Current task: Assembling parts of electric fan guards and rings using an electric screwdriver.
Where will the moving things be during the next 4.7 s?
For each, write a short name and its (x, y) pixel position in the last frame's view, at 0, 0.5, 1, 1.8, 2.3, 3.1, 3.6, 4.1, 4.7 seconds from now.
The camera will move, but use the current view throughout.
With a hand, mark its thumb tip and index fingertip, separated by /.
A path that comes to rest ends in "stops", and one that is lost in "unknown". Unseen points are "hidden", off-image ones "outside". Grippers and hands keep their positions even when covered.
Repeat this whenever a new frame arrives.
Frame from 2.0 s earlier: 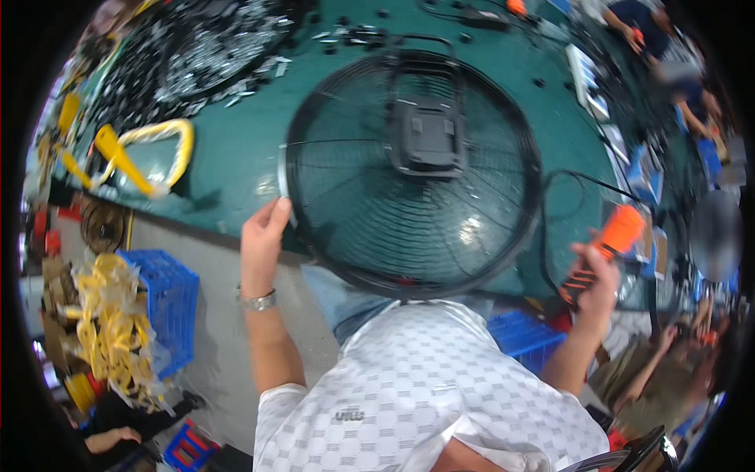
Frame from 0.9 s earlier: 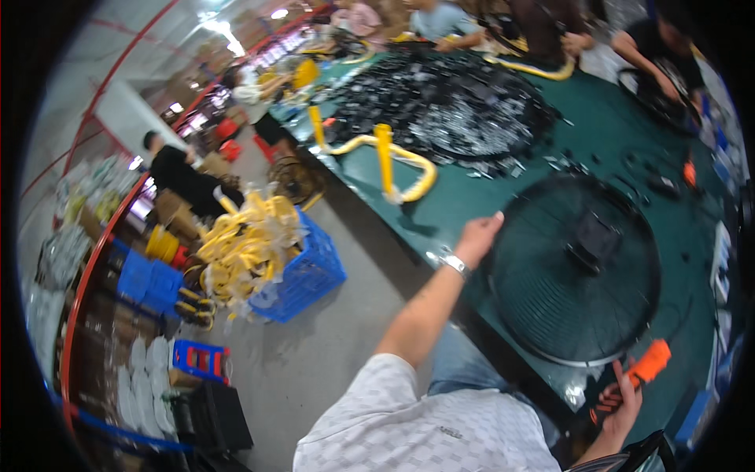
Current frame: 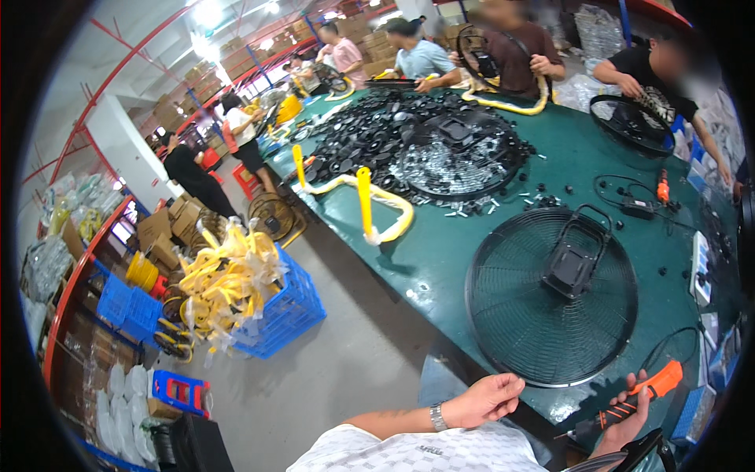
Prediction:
orange and black electric screwdriver: (634, 399) (636, 406) (651, 412) (641, 418) (642, 424) (639, 422) (635, 426) (649, 407) (642, 389)
small silver screw: hidden hidden (542, 418) (530, 413) (532, 413) (533, 413) (536, 413) (575, 391) (576, 380)
left hand: (518, 381)/(519, 391) (539, 406)/(548, 405) (542, 412)/(547, 415) (536, 407)/(542, 410) (543, 406)/(547, 410) (543, 399)/(546, 409) (546, 399)/(543, 413) (536, 399)/(541, 410) (483, 339)/(482, 325)
right hand: (646, 388)/(645, 372) (656, 397)/(654, 378) (665, 417)/(674, 381) (642, 428)/(662, 388) (636, 437)/(661, 397) (636, 434)/(660, 391) (623, 446)/(653, 404) (641, 413)/(669, 379) (623, 388)/(654, 359)

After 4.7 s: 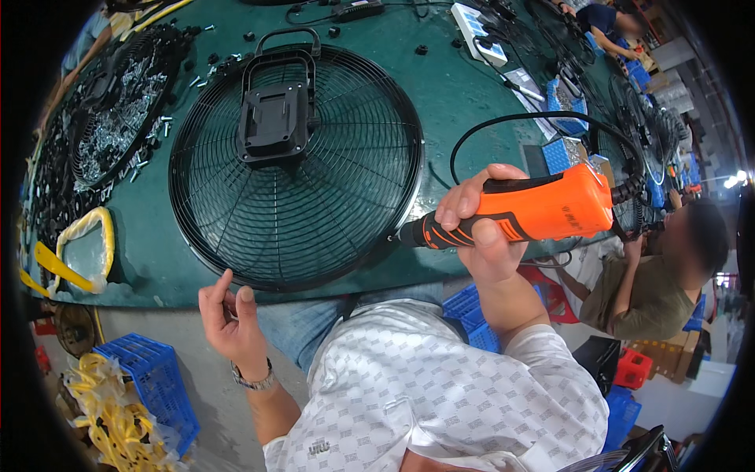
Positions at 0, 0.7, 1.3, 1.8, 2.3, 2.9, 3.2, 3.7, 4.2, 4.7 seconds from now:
orange and black electric screwdriver: (510, 212) (486, 242) (543, 237) (561, 246) (556, 228) (538, 214) (531, 222) (508, 223) stops
left hand: (245, 288)/(229, 273) (202, 214)/(194, 202) (200, 216)/(194, 202) (267, 317)/(269, 303) (344, 304)/(348, 296) (359, 293)/(366, 281) (365, 196)/(373, 182) (412, 164)/(410, 157) (411, 179)/(407, 171) (388, 196)/(392, 178)
right hand: (476, 228)/(496, 161) (426, 250)/(447, 212) (539, 262)/(546, 198) (566, 251)/(568, 211) (548, 226)/(551, 196) (533, 204)/(530, 185) (529, 210)/(521, 192) (512, 208)/(501, 199) stops

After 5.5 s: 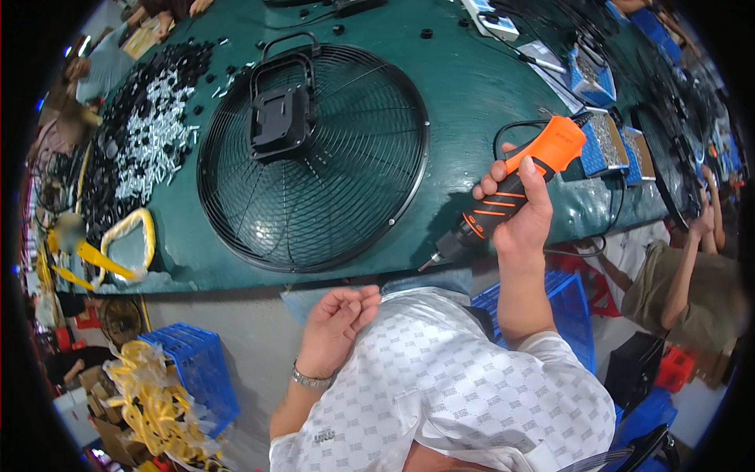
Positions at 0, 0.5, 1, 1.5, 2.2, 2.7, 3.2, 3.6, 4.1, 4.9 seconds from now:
orange and black electric screwdriver: (514, 186) (478, 202) (425, 233) (355, 266) (259, 270) (237, 285) (216, 285) (294, 268) (538, 194) (473, 147)
small silver screw: hidden (378, 283) (358, 284) (338, 288) (228, 302) (219, 300) (212, 300) hidden hidden hidden
left hand: (354, 302)/(359, 295) (368, 294)/(371, 285) (341, 285)/(355, 284) (324, 290)/(344, 294) (301, 291)/(311, 279) (274, 274)/(247, 242) (267, 266)/(257, 233) (266, 264)/(260, 234) (201, 188)/(186, 172) (169, 216)/(177, 213)
right hand: (530, 162)/(509, 149) (496, 194)/(463, 151) (441, 248)/(419, 172) (358, 305)/(340, 206) (255, 297)/(247, 204) (250, 311)/(215, 245) (225, 309)/(211, 270) (307, 306)/(274, 226) (523, 184)/(525, 178) (457, 144)/(464, 133)

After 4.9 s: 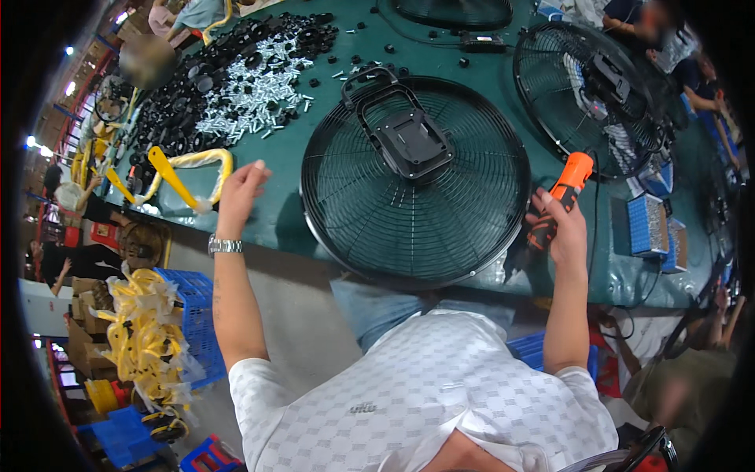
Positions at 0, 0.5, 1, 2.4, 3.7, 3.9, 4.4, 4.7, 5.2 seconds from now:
orange and black electric screwdriver: (557, 203) (541, 226) (648, 290) (636, 327) (539, 265) (533, 276) (529, 288) (529, 285) (520, 292)
small silver screw: hidden hidden hidden hidden (434, 298) (437, 296) (438, 295) (438, 294) (449, 288)
left hand: (265, 165)/(268, 166) (302, 174)/(298, 160) (346, 153)/(326, 130) (558, 327)/(554, 326) (431, 291)/(429, 283) (430, 291)/(430, 282) (428, 293)/(430, 282) (429, 291)/(431, 279) (438, 290)/(435, 281)
right hand: (548, 197)/(551, 189) (532, 224)/(533, 216) (646, 287)/(650, 267) (640, 337)/(647, 295) (527, 292)/(549, 212) (506, 311)/(544, 231) (493, 327)/(534, 252) (489, 324)/(532, 250) (485, 320)/(524, 257)

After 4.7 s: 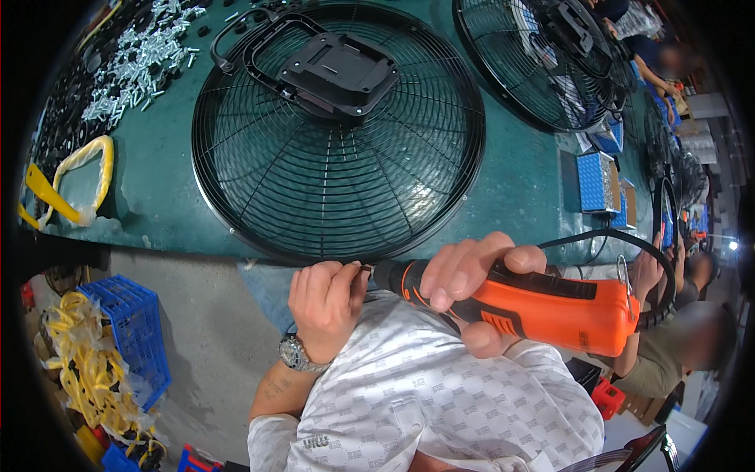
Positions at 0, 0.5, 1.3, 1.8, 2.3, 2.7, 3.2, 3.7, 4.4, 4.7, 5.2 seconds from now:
black wire fan guard with motor housing and handle: (339, 133) (339, 133) (339, 133) (339, 133) (339, 133) (339, 133) (339, 133) (335, 125) (324, 141) (330, 131) (342, 131)
orange and black electric screwdriver: (512, 300) (498, 308) (487, 287) (472, 242) (454, 237) (442, 271) (467, 287) (495, 219) (513, 199) (513, 196) (581, 233)
small silver screw: (363, 267) (376, 259) (369, 254) (360, 261) (362, 261) (358, 263) (361, 260) hidden hidden hidden hidden
left hand: (355, 277)/(356, 265) (366, 273)/(361, 266) (363, 271)/(354, 267) (351, 275)/(328, 262) (339, 270)/(321, 220) (341, 268)/(323, 221) (339, 266)/(321, 221) (204, 58)/(198, 61) (178, 157)/(172, 130) (186, 158)/(211, 159) (217, 191)/(231, 180)
right hand: (454, 347)/(520, 253) (448, 342)/(507, 263) (416, 324)/(456, 222) (377, 269)/(403, 169) (370, 263)/(387, 182) (355, 301)/(361, 246) (434, 333)/(424, 247) (479, 226)/(483, 203) (503, 200)/(501, 176) (504, 188)/(496, 171) (584, 228)/(578, 204)

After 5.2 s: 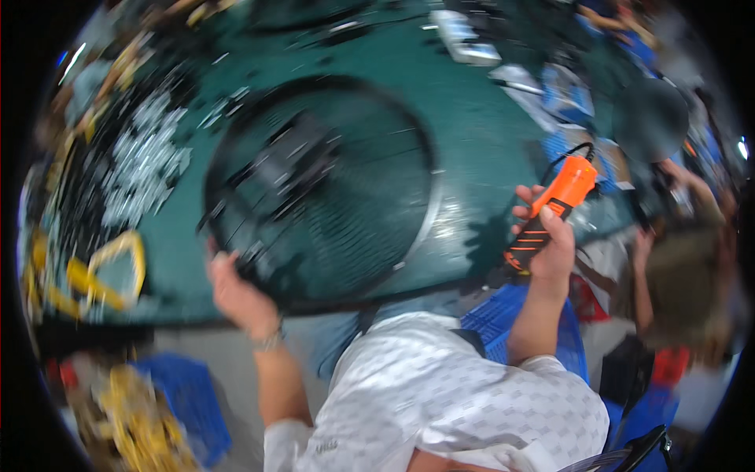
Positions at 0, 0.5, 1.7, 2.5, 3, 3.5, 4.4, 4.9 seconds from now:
black wire fan guard with motor housing and handle: (321, 192) (352, 172) (337, 181) stops
orange and black electric screwdriver: (550, 216) (624, 253) (596, 282) (495, 251) (461, 263) (500, 295) (378, 299) (352, 283)
small silver screw: hidden hidden hidden (368, 288) (375, 295) (399, 318) (351, 291) (281, 295)
left hand: (228, 264)/(238, 254) (263, 262)/(220, 252) (595, 149)/(590, 144) (352, 301)/(362, 293) (361, 300)/(374, 294) (393, 326)/(397, 315) (353, 299)/(343, 295) (331, 302)/(298, 289)
right hand: (548, 210)/(541, 189) (626, 242)/(627, 230) (596, 279)/(597, 254) (522, 271)/(516, 187) (479, 299)/(470, 210) (504, 341)/(514, 256) (355, 337)/(361, 252) (326, 308)/(310, 240)

